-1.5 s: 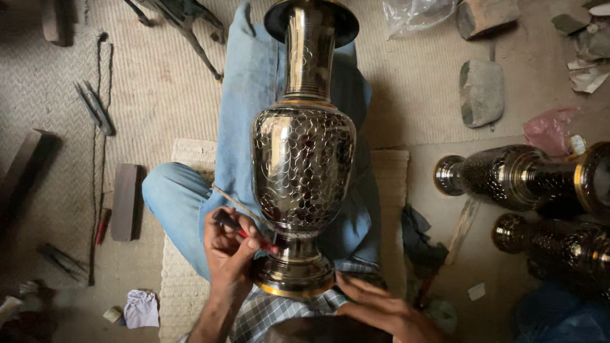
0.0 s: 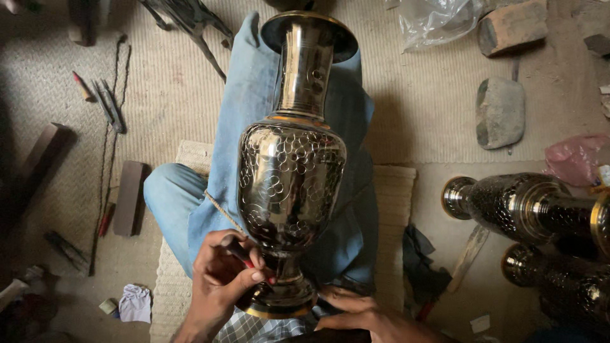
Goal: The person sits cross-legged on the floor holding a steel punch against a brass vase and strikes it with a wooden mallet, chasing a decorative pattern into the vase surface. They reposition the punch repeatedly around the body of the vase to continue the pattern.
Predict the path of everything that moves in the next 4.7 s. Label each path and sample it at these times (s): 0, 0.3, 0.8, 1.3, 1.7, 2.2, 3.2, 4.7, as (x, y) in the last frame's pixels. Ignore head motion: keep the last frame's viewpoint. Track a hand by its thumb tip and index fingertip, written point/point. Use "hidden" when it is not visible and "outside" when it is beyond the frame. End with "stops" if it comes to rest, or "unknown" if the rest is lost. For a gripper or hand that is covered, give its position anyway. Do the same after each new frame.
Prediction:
engraved brass vase: (292, 173) (291, 174) (292, 158) stops
steel punch with red grip: (248, 261) (248, 262) (261, 202) (282, 190) (277, 206) (305, 188) (309, 169) (342, 183)
dark wooden mallet: hidden hidden (413, 231) (433, 165) (398, 162) (386, 164) (397, 173) (426, 172)
left hand: (261, 272)/(243, 239) (254, 270)/(237, 240) (278, 216)/(260, 190) (304, 201)/(276, 177) (295, 207)/(265, 191) (302, 201)/(300, 177) (310, 192)/(317, 156) (311, 203)/(340, 164)
right hand: outside/(319, 326) outside/(328, 318) (370, 234)/(388, 221) (416, 217)/(438, 183) (456, 230)/(458, 166) (479, 213)/(446, 160) (456, 221)/(444, 162) (441, 227)/(454, 178)

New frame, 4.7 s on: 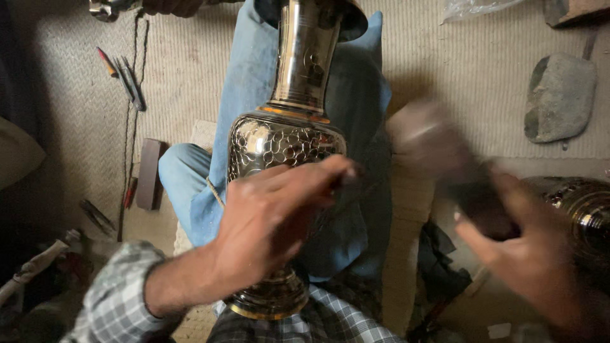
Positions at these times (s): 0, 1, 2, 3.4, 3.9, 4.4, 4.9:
steel punch with red grip: (345, 179) hidden (368, 208) (362, 205) (362, 198) (303, 179) (270, 162)
dark wooden mallet: (452, 167) (367, 164) (451, 206) (513, 266) (434, 207) (402, 164) (474, 75)
left hand: (312, 197)/(343, 159) (300, 193)/(281, 163) (339, 208)/(390, 204) (345, 211)/(391, 191) (319, 198)/(370, 181) (304, 191)/(304, 146) (294, 183)/(268, 153)
right hand: (462, 228)/(484, 176) (481, 214)/(443, 142) (417, 240)/(443, 215) (456, 244)/(573, 255) (432, 232)/(452, 219) (473, 208)/(449, 132) (468, 175)/(459, 119)

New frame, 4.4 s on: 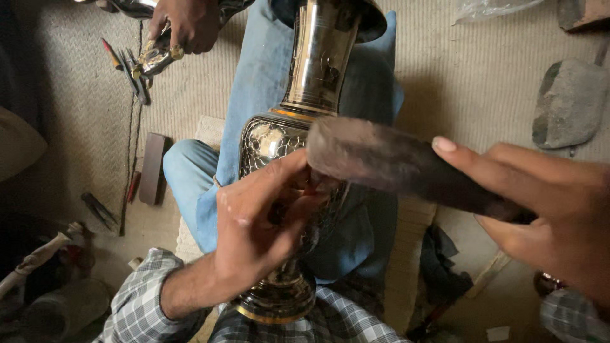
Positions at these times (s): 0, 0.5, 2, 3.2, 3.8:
steel punch with red grip: (313, 181) (279, 164) (372, 188) (363, 179) (302, 171)
dark wooden mallet: (410, 167) (488, 80) (446, 208) (438, 187) (400, 149)
left hand: (312, 193)/(315, 149) (303, 184)/(278, 154) (345, 207)/(397, 179) (318, 189)/(365, 158) (315, 175)/(306, 145)
right hand: (480, 213)/(460, 137) (477, 181)/(471, 124) (426, 244)/(457, 213) (448, 224)/(471, 193) (497, 195)/(496, 126)

